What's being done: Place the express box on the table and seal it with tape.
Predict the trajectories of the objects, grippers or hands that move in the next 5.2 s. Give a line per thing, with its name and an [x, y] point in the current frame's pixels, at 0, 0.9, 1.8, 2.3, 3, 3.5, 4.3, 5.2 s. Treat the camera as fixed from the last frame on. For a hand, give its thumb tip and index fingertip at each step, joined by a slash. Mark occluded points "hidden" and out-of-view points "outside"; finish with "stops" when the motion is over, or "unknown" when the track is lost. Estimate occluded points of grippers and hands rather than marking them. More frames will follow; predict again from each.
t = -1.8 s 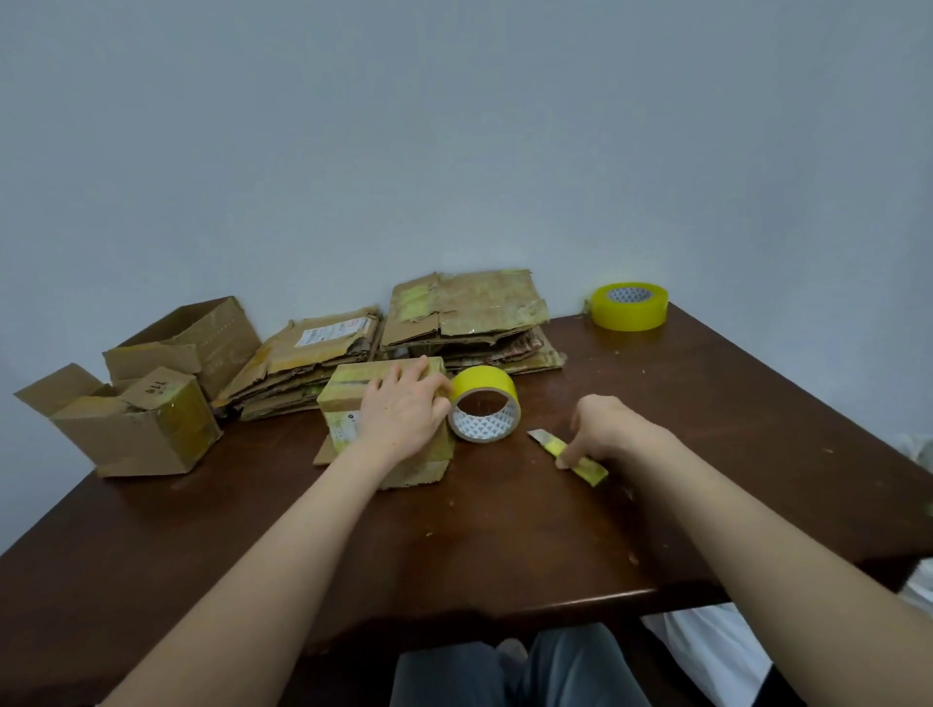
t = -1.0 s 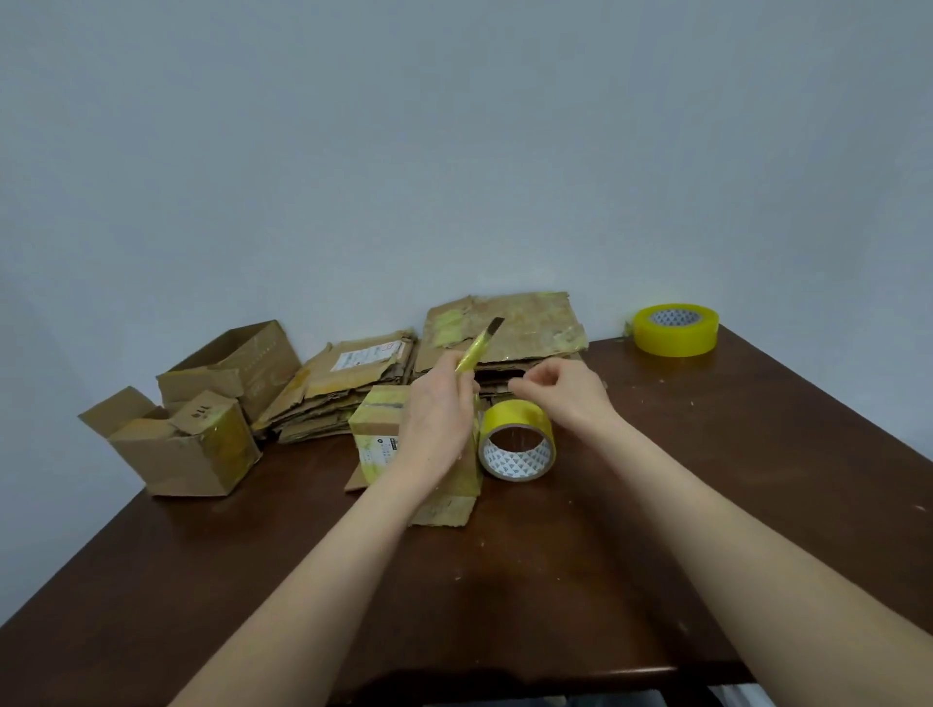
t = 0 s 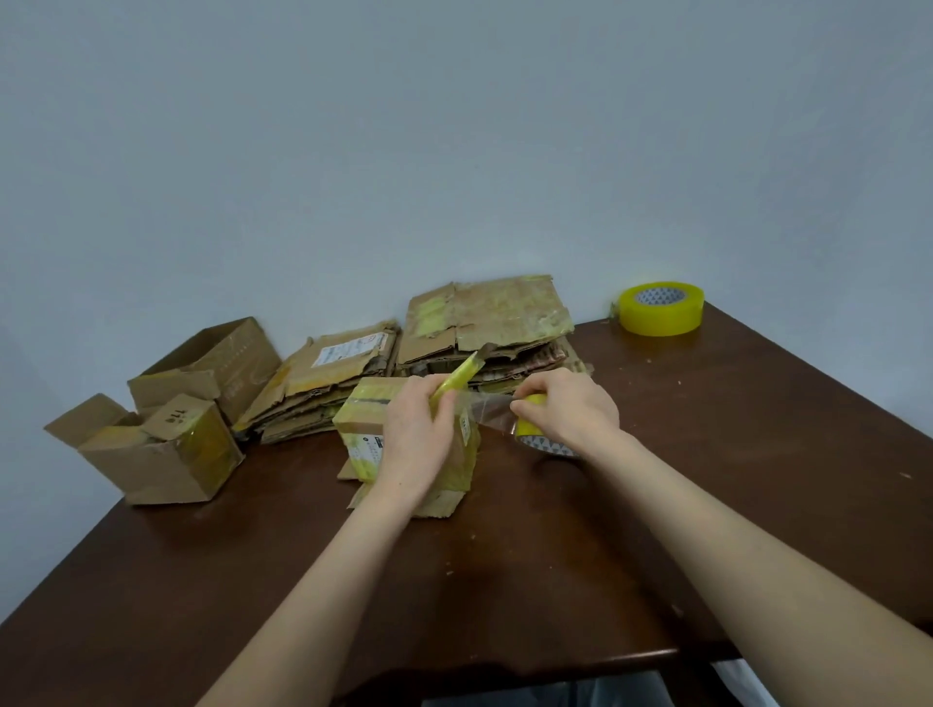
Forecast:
small cardboard box with white label: [382, 430] [382, 430] [417, 396] [414, 403] [427, 392] [415, 413] [415, 413] [415, 429]
yellow utility knife: [461, 375] [473, 410] [481, 415] [477, 417] [487, 418] [517, 450] [545, 481] [545, 481]
thin yellow tape roll: [542, 427] [534, 427] [535, 430] [537, 431] [546, 445] [586, 417] [668, 380] [650, 420]
left hand: [449, 385]/[453, 372] [471, 419]/[470, 385] [474, 415]/[479, 388] [472, 417]/[472, 401] [478, 415]/[480, 397] [518, 449]/[513, 441] [637, 346]/[642, 353] [389, 373]/[380, 370]
right hand: [511, 395]/[511, 394] [521, 390]/[519, 395] [521, 393]/[518, 398] [520, 395]/[520, 400] [517, 394]/[518, 405] [576, 361]/[571, 369] [645, 353]/[666, 326] [414, 404]/[451, 364]

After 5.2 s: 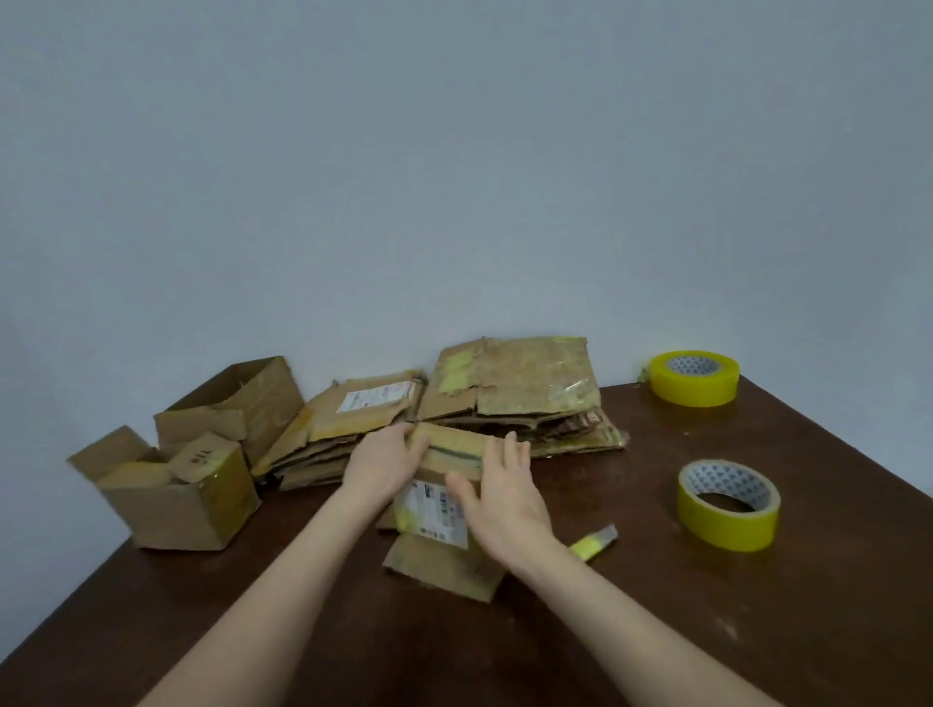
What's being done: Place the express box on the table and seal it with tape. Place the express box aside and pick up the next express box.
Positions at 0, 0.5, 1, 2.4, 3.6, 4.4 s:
small cardboard box with white label: [449, 493] [448, 502] [426, 502] [214, 351] [209, 367] [209, 367]
taped cardboard box with 010 label: [510, 376] [510, 376] [510, 376] hidden [519, 369] [409, 442]
left hand: [423, 430]/[411, 424] [430, 447]/[395, 475] [363, 462]/[363, 475] [194, 391]/[180, 360] [469, 364]/[435, 365] [328, 514]/[324, 394]
right hand: [453, 468]/[490, 425] [457, 453]/[472, 465] [442, 454]/[457, 447] [253, 377]/[257, 352] [560, 364]/[586, 371] [459, 441]/[496, 388]

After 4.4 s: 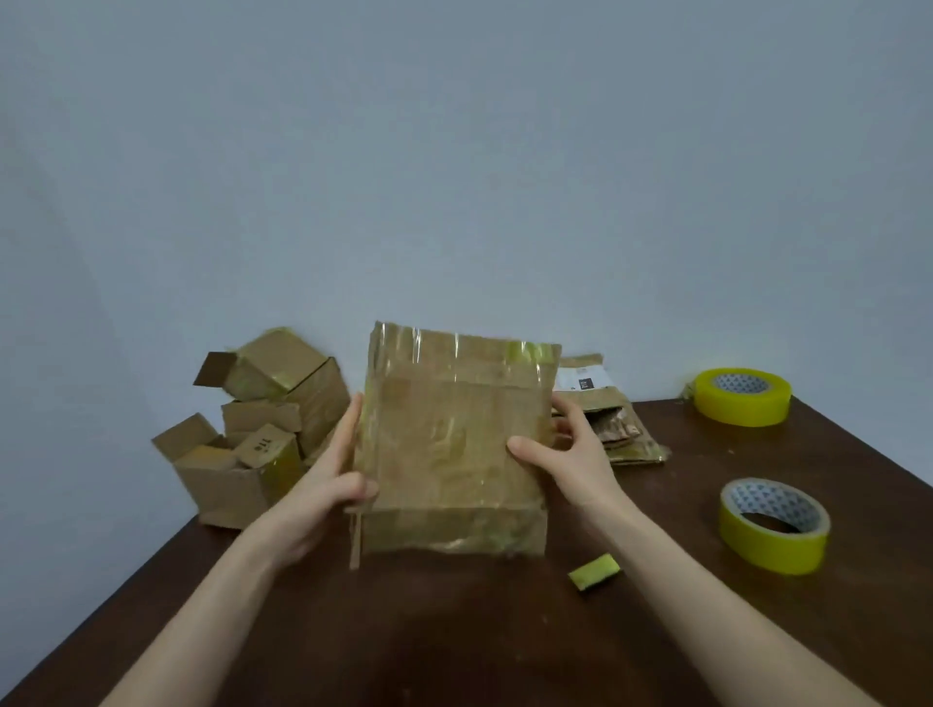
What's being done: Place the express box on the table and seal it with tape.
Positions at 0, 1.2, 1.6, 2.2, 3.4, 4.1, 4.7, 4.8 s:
taped cardboard box with 010 label: [455, 442] [445, 506] [448, 514] [451, 512] [465, 456] [458, 460] [430, 534] [434, 532]
left hand: [382, 501]/[380, 392] [396, 451]/[414, 442] [465, 481]/[451, 412] [476, 499]/[472, 420] [454, 449]/[445, 376] [416, 511]/[413, 512] [472, 525]/[478, 419] [473, 532]/[482, 435]
right hand: [503, 443]/[540, 395] [478, 451]/[471, 413] [459, 486]/[466, 418] [451, 485]/[460, 437] [493, 424]/[525, 394] [487, 455]/[528, 378] [469, 530]/[479, 440] [485, 529]/[488, 441]

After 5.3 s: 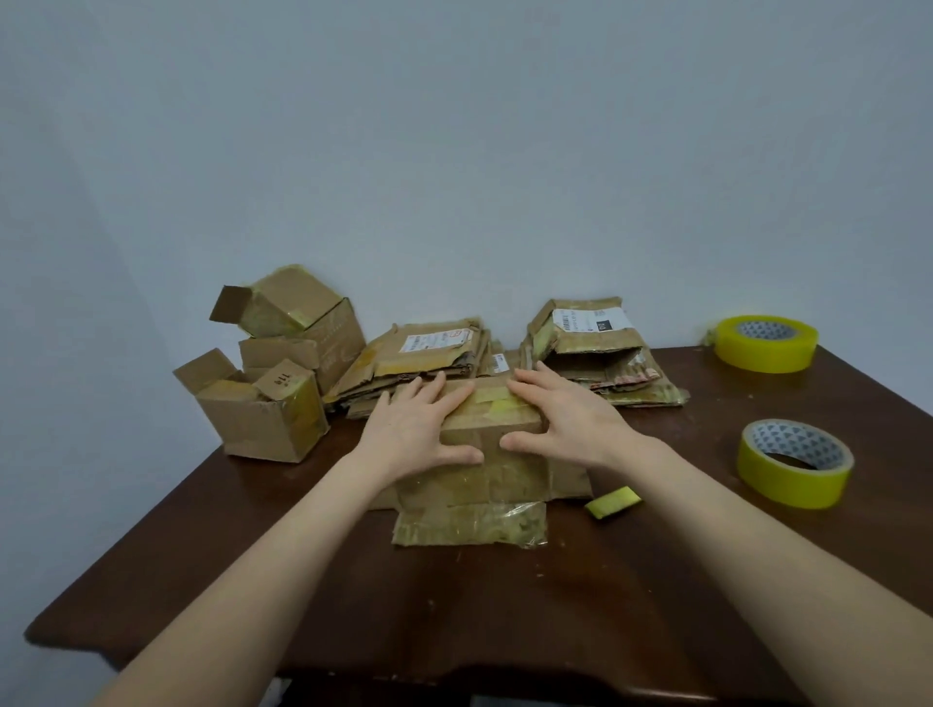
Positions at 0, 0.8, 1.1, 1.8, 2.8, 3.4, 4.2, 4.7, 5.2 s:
thin yellow tape roll: [795, 464] [795, 464] [801, 454] [560, 339] [542, 349] [548, 361] [538, 366] [645, 365] [629, 364]
taped cardboard box with 010 label: [472, 459] [525, 448] [548, 450] [540, 439] [540, 439] [540, 439] [551, 452] [554, 447] [548, 451]
left hand: [486, 454]/[473, 378] [536, 447]/[526, 375] [552, 446]/[543, 375] [517, 319]/[525, 341] [456, 353]/[464, 365] [427, 376]/[433, 382] [541, 442]/[517, 365] [539, 446]/[513, 371] [579, 440]/[575, 378]
right hand: [494, 436]/[503, 374] [623, 392]/[621, 361] [763, 471]/[773, 445] [538, 304]/[526, 304] [501, 338]/[511, 303] [504, 342]/[508, 327] [537, 375]/[549, 336] [600, 340]/[598, 317] [594, 340]/[605, 309]

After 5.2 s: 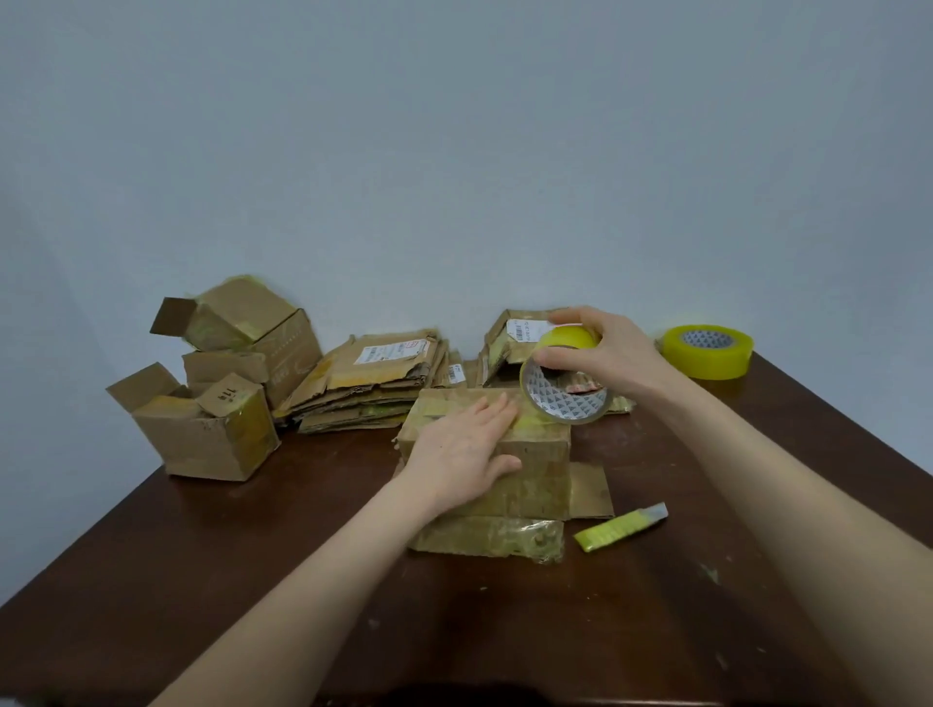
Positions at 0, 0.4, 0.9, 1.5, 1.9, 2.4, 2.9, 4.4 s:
yellow utility knife: [620, 528] [620, 528] [620, 528] [620, 528] [620, 528] [640, 523] [512, 388] [526, 410]
thin yellow tape roll: [566, 376] [574, 387] [580, 430] [590, 434] [587, 434] [580, 429] [573, 446] [592, 450]
taped cardboard box with 010 label: [488, 464] [463, 454] [460, 452] [441, 441] [444, 438] [447, 430] stops
left hand: [524, 451]/[520, 389] [485, 446]/[493, 395] [552, 443]/[517, 383] [514, 425]/[518, 378] [513, 424]/[521, 381] [641, 534]/[623, 498] [507, 393]/[500, 402] [534, 403]/[530, 389]
right hand: [534, 352]/[547, 322] [559, 363]/[569, 343] [562, 412]/[567, 385] [575, 416]/[580, 384] [565, 421]/[572, 386] [567, 417]/[570, 387] [563, 406]/[563, 401] [587, 407]/[584, 410]

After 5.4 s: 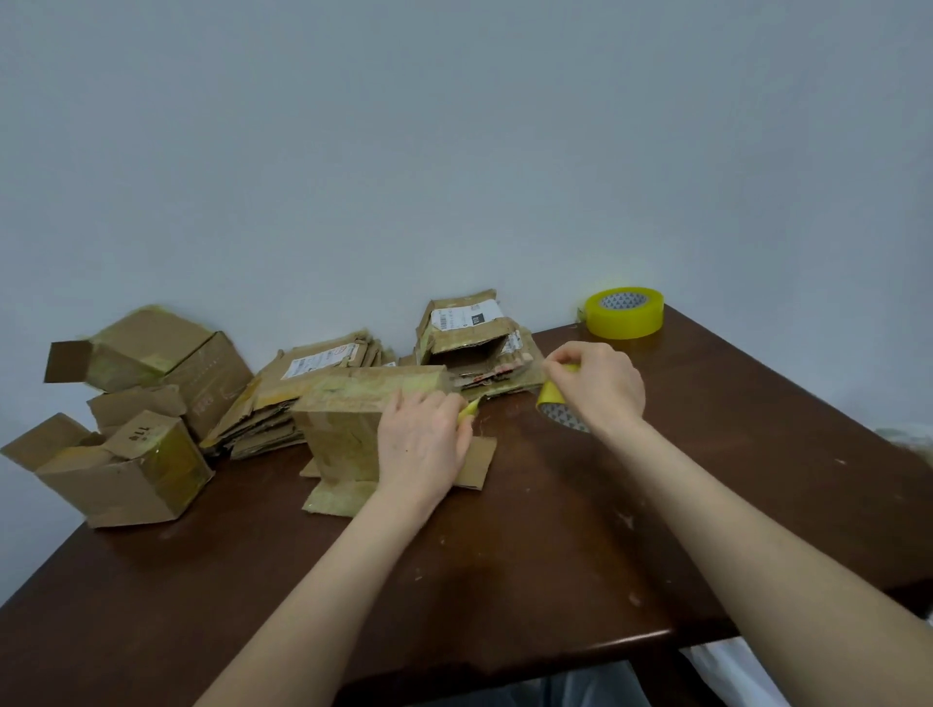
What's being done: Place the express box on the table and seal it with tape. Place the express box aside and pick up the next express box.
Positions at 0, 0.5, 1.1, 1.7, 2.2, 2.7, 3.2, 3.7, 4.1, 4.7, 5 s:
yellow utility knife: [469, 410] [550, 477] [550, 477] [550, 477] [550, 477] [550, 477] [550, 477] [550, 477] [550, 477] hidden hidden
thin yellow tape roll: [564, 404] [621, 375] [621, 362] [657, 413] [657, 413] [657, 413] hidden hidden hidden hidden hidden
taped cardboard box with 010 label: [367, 429] [367, 429] [367, 429] [367, 429] [386, 434] [385, 437] [163, 438] [89, 531] [77, 531] stops
flattened box with orange tape: [296, 373] [296, 373] [296, 373] [296, 373] [296, 373] [296, 373] [296, 373] [296, 373] [296, 373] [285, 370] [283, 296]
left hand: [470, 411]/[462, 405] [586, 385]/[581, 369] [604, 333]/[603, 337] [362, 306]/[369, 315] [361, 378]/[334, 393] [331, 387]/[334, 415] [55, 467]/[14, 447] [41, 595]/[10, 574] [259, 435]/[252, 405] [268, 388]/[261, 387] [236, 328]/[181, 315]
right hand: [548, 354]/[545, 364] [612, 338]/[617, 345] [606, 347]/[625, 312] [536, 344]/[532, 334] [400, 373]/[463, 350] [402, 382]/[428, 405] [232, 468]/[254, 427] [191, 543]/[187, 506] [330, 386]/[346, 367] [315, 361]/[330, 360] [341, 320]/[344, 308]

